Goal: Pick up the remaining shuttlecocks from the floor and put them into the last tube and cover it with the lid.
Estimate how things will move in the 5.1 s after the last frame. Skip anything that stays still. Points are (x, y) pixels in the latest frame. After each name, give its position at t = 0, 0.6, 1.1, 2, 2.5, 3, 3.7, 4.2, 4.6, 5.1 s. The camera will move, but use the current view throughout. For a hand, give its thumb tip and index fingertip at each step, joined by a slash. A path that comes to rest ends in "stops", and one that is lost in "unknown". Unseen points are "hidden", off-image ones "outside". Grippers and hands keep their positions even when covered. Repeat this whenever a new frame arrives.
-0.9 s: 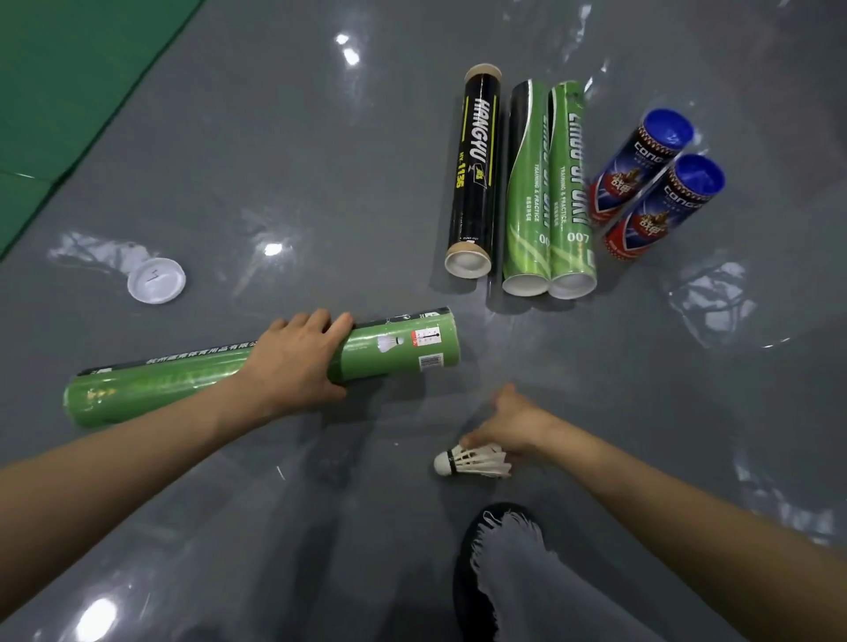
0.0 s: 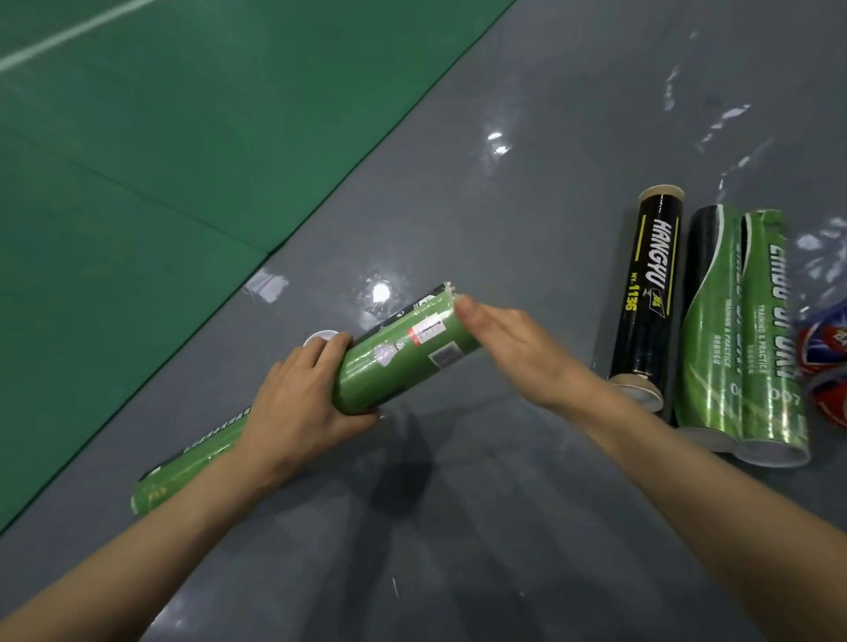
green shuttlecock tube with barcode sticker: (315, 406) (226, 420) (178, 433) (231, 378) (273, 318) (316, 322) (322, 362) (462, 221) (551, 240) (611, 305)
white round tube lid: (320, 339) (332, 337) (341, 335) (395, 258) (448, 183) (440, 206) hidden hidden (521, 366) (571, 420)
left hand: (382, 416)/(355, 345) (308, 405)/(276, 350) (256, 401)/(220, 360) (306, 379)/(271, 312) (339, 326)/(294, 257) (388, 331)/(341, 255) (385, 382)/(369, 311) (442, 286)/(453, 222) (553, 296)/(548, 290) (591, 335)/(569, 316)
right hand: (451, 296)/(427, 337) (358, 295)/(347, 324) (306, 392)/(303, 347) (347, 366)/(348, 341) (430, 147)/(418, 128) (398, 208)/(400, 130) (440, 284)/(456, 231) (470, 326)/(493, 283) (527, 314)/(566, 280) (652, 342)/(673, 312)

